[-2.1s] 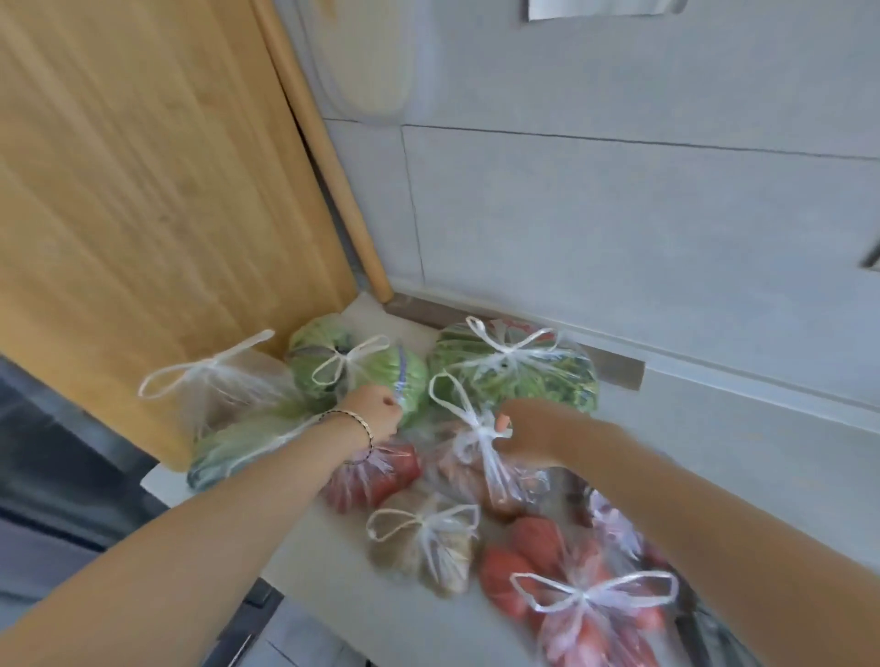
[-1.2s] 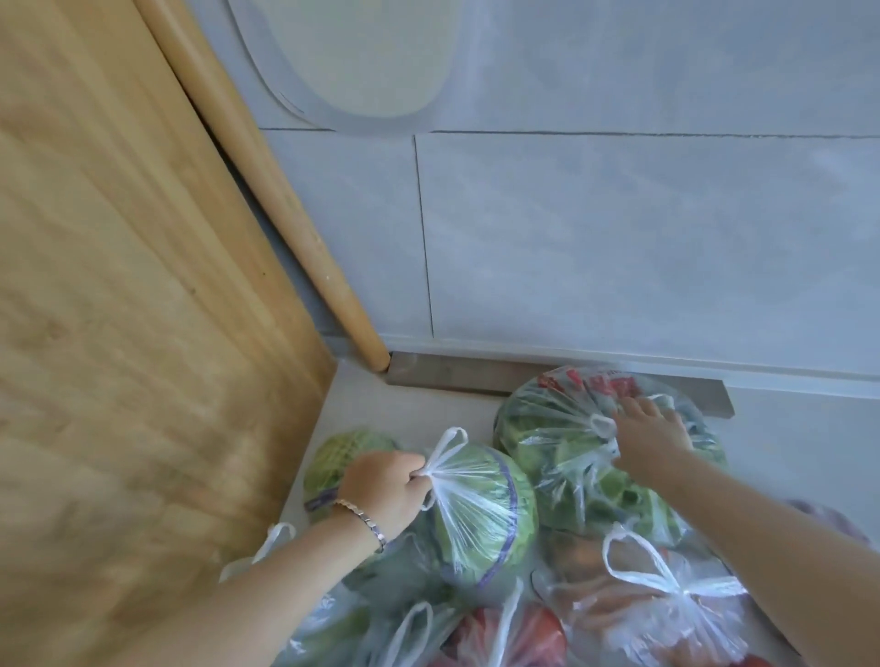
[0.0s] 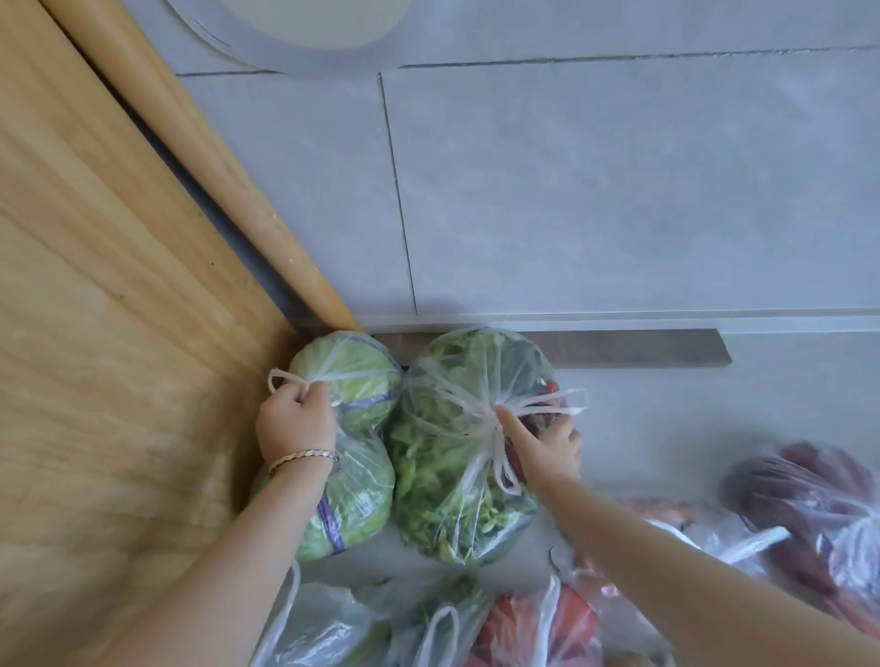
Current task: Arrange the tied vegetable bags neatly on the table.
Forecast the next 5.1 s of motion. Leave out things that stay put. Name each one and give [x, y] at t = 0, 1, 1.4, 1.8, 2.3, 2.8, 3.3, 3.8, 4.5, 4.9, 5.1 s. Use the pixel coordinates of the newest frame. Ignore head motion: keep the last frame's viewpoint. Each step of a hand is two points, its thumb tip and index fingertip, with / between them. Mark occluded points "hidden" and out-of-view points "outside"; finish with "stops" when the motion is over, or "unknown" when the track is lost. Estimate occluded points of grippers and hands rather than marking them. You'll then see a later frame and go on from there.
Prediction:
bag of carrots: [660, 564] [641, 546] [657, 494] [589, 411] [603, 394] [599, 408] stops
small bag of tomatoes: [536, 630] [536, 630] [536, 630] [536, 630] [536, 630] outside outside outside outside outside outside
bag of green cucumbers: [437, 626] [437, 626] [437, 626] [437, 626] [437, 626] [437, 626] outside outside stops
bag of pale green vegetables: [323, 629] [323, 629] [323, 629] [323, 629] [323, 629] [323, 629] [323, 629] outside outside outside outside
left hand: [318, 391]/[308, 419] [534, 503]/[525, 425] [524, 508]/[505, 432] [514, 506]/[501, 438] [451, 546]/[441, 475] outside outside outside/[254, 606] outside outside outside/[516, 626]
right hand: [493, 409]/[545, 416] [716, 655]/[694, 588] [696, 432]/[716, 463] [633, 363]/[649, 395] [560, 488]/[568, 431] outside outside outside/[511, 635] outside/[428, 609] outside outside/[677, 624]

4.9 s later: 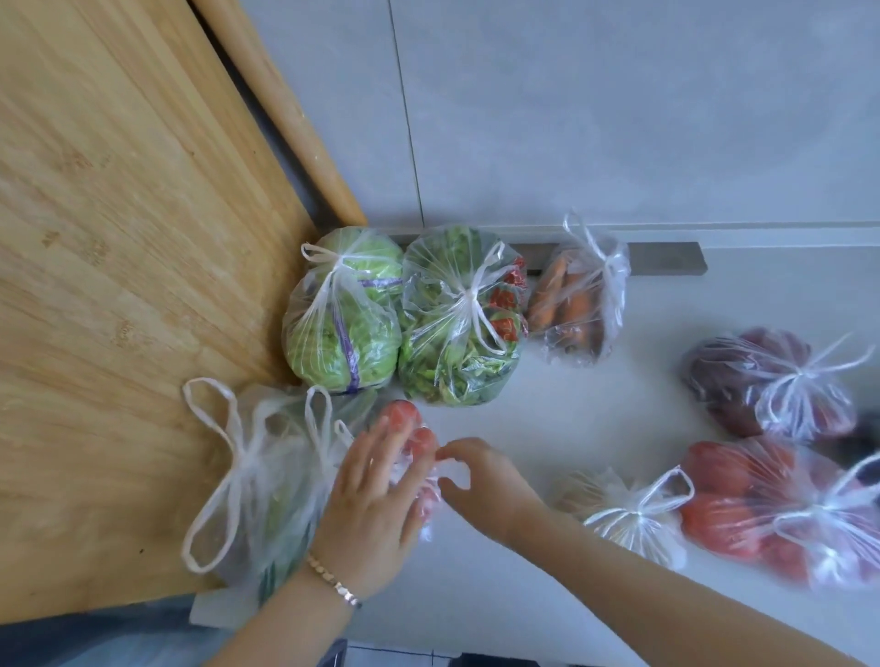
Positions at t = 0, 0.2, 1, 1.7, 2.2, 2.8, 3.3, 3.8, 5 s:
small bag of tomatoes: [406, 461] [387, 466] [378, 457] stops
bag of potatoes: [622, 518] [622, 518] [506, 487] [479, 474] [475, 477] [476, 482] [450, 461] stops
large bag of tomatoes: [777, 512] [777, 512] [777, 512] [774, 513] [781, 527] [597, 439] [603, 441] [594, 439] [604, 423]
bag of red onions: [770, 385] [770, 385] [770, 385] [770, 385] [770, 385] [770, 385] [750, 388] [711, 473] [704, 499]
large bag of long dark vegetables: [863, 451] [863, 451] [863, 451] [863, 451] [863, 451] [863, 451] [863, 451] [863, 451] outside
left hand: [423, 491]/[428, 450] [484, 496]/[488, 435] [464, 457]/[451, 420] [509, 519]/[526, 461] [518, 515]/[513, 418] [530, 491]/[514, 415] [641, 472]/[648, 404] [625, 463]/[636, 391] [761, 477]/[766, 452]
right hand: [438, 481]/[430, 450] [600, 437]/[605, 413] [493, 515]/[522, 498] [770, 544]/[770, 475] [700, 511]/[694, 520] [609, 418]/[603, 418] [771, 401]/[771, 367] [722, 427]/[705, 436] outside

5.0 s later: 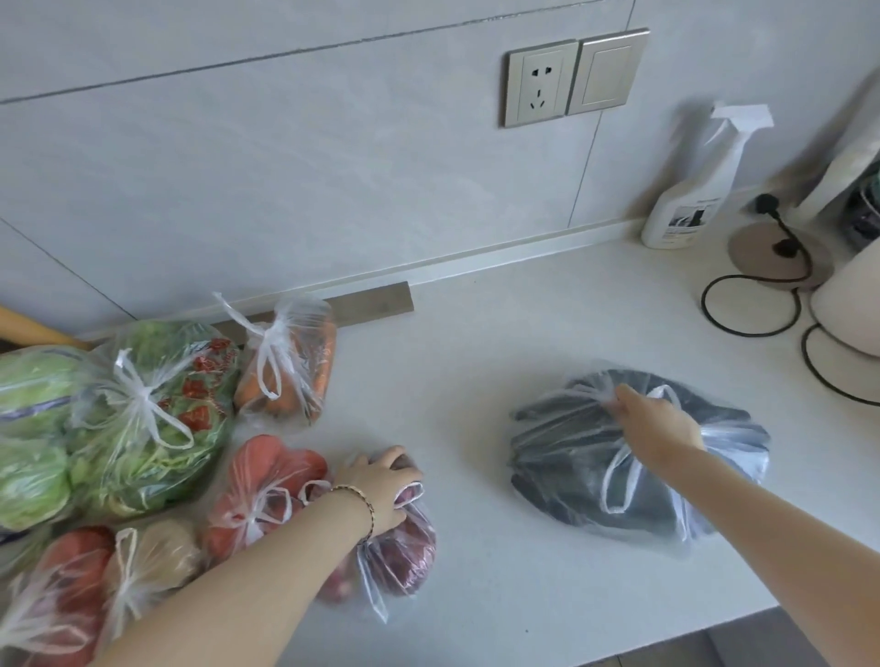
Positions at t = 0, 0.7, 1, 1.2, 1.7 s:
bag of carrots: [286, 362] [290, 351] [289, 354] [268, 355] [261, 357]
bag of red onions: [382, 536] [373, 498] stops
large bag of long dark vegetables: [635, 454] [438, 350] [409, 376] [389, 374] [391, 369]
left hand: [404, 507]/[423, 476] [315, 369]/[301, 320] [261, 343]/[256, 338] [238, 344]/[232, 349] [281, 417]/[230, 377]
right hand: [634, 402]/[625, 403] [442, 268]/[439, 279] [394, 289]/[399, 299] [381, 286]/[374, 299] [390, 339]/[430, 322]

